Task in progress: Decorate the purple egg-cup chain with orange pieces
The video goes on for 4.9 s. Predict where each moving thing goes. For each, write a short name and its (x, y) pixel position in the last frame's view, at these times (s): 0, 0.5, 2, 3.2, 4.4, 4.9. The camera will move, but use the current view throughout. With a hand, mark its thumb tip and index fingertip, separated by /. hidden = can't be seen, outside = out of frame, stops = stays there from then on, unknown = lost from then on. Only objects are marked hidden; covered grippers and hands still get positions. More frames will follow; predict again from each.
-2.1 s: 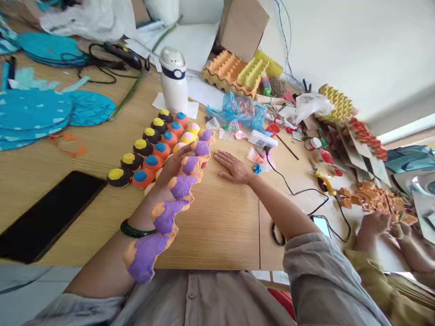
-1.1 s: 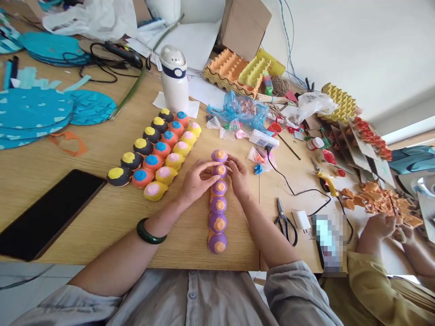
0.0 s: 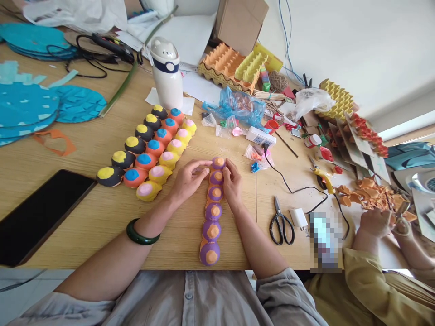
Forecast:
purple egg-cup chain with orange tops: (214, 203) (214, 203) (214, 202) (215, 209) (215, 214) (212, 211)
left hand: (210, 170)/(212, 164) (207, 168)/(211, 163) (210, 169)/(209, 157) (216, 170)/(217, 167) (210, 166)/(214, 174) (211, 164)/(213, 162)
right hand: (224, 165)/(224, 159) (239, 166)/(234, 160) (222, 173)/(218, 163) (225, 168)/(222, 168) (223, 171)/(219, 170) (218, 170)/(218, 164)

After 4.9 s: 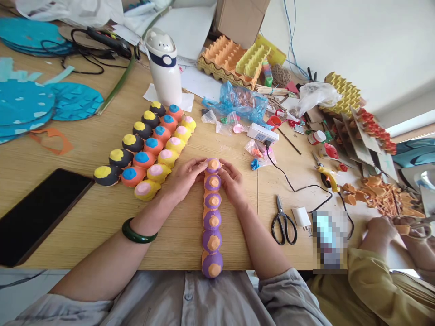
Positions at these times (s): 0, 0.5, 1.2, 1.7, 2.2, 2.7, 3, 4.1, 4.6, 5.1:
small clear bag of orange clay: (253, 149) (253, 149) (252, 147) (258, 148) (236, 161) (240, 165) (245, 157) (227, 160) (216, 165) (218, 170)
left hand: (211, 162)/(213, 160) (209, 164)/(209, 154) (214, 172)/(213, 155) (210, 169)/(213, 155) (203, 161)/(209, 158) (213, 170)/(215, 159) (213, 171)/(214, 159) (209, 165)/(212, 157) (214, 170)/(215, 162) (210, 168)/(215, 157)
right hand: (218, 169)/(218, 162) (221, 168)/(222, 163) (250, 156)/(249, 150) (262, 145)/(258, 146) (240, 158)/(240, 161) (244, 160)/(242, 161) (248, 153)/(248, 153) (232, 158)/(234, 160) (235, 166)/(228, 167) (231, 173)/(225, 177)

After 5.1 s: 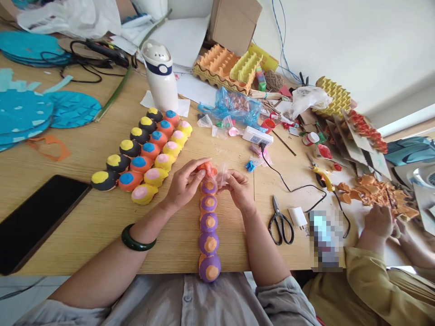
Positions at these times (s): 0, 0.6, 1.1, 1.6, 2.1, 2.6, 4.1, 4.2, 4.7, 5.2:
small clear bag of orange clay: (213, 172) (211, 171) (212, 169) (225, 161) (233, 160) (211, 166) (209, 177) (208, 176) (204, 177) (203, 177)
left hand: (206, 171)/(211, 160) (206, 169)/(205, 155) (207, 168)/(206, 155) (199, 164)/(201, 153) (206, 169)/(207, 159) (219, 182)/(216, 178) (205, 164)/(204, 171) (203, 163)/(201, 170) (198, 165)/(205, 164) (196, 164)/(203, 162)
right hand: (226, 174)/(221, 178) (223, 173)/(221, 176) (225, 170)/(224, 175) (235, 166)/(232, 169) (237, 166)/(237, 169) (218, 177)/(218, 178) (218, 177)/(225, 178) (219, 177)/(223, 179) (202, 185)/(200, 178) (204, 185)/(204, 186)

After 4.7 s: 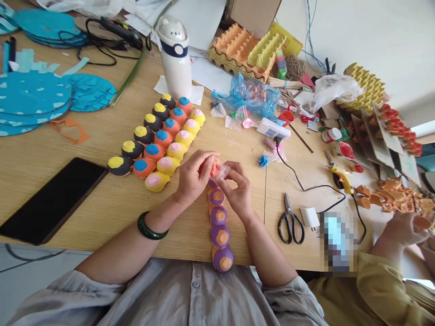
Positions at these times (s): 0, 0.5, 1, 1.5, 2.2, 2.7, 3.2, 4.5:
left hand: (212, 157)/(219, 157) (210, 156)/(217, 154) (211, 156)/(217, 154) (204, 149)/(209, 149) (203, 147)/(208, 149) (205, 146)/(210, 150) (205, 148)/(211, 150) (207, 149)/(212, 151)
right hand: (215, 178)/(214, 170) (217, 177)/(217, 179) (216, 179)/(215, 181) (217, 178)/(215, 179) (243, 162)/(237, 170) (238, 166)/(234, 158) (237, 164)/(234, 162) (233, 171)/(236, 158)

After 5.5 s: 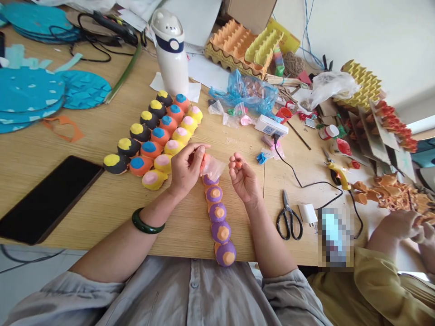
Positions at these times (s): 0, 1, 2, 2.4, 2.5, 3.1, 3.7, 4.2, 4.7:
small clear bag of orange clay: (211, 167) (212, 167) (214, 165) (213, 168) (210, 171) (209, 167) (212, 161) (248, 140) (248, 140)
small pinch of orange clay: (237, 161) (236, 170) (233, 174) (234, 178) (234, 180) (233, 180) hidden hidden hidden
small blue clay lump: (262, 158) (262, 158) (262, 158) (262, 158) (262, 158) (262, 158) (262, 158) (260, 152) (259, 147)
left hand: (204, 145)/(210, 148) (205, 146)/(210, 148) (223, 163)/(220, 159) (223, 164)/(221, 163) (224, 166)/(220, 169) (220, 162)/(217, 168) (213, 152)/(214, 157) (216, 175)/(214, 150) (222, 175)/(223, 152)
right hand: (238, 157)/(237, 155) (235, 157)/(235, 160) (223, 168)/(226, 178) (220, 172)/(226, 183) (218, 175)/(223, 184) (217, 175)/(221, 186) (228, 166)/(223, 175) (260, 143)/(260, 149) (261, 150)/(261, 148)

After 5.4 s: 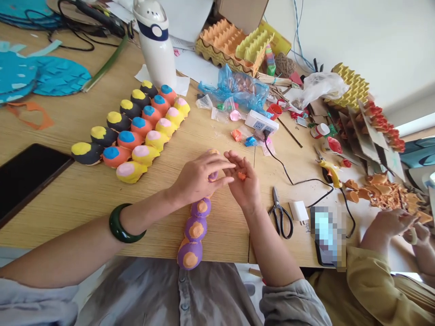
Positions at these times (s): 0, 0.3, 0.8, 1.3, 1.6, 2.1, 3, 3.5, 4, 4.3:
small pinch of orange clay: (241, 176) (232, 175) (198, 175) (210, 154) (216, 167) (217, 173) (219, 174) (219, 172) stops
left hand: (232, 177)/(236, 167) (232, 177)/(231, 173) (201, 176)/(202, 175) (211, 158)/(213, 160) (211, 165)/(217, 169) (218, 173)/(218, 173) (215, 172)/(220, 172) stops
right hand: (242, 156)/(232, 154) (234, 155)/(222, 155) (226, 165)/(222, 174) (230, 161)/(226, 154) (212, 172)/(210, 162) (219, 168)/(215, 184) (220, 168)/(216, 182) (221, 168)/(214, 183) (219, 168)/(214, 175) (218, 168)/(216, 179)

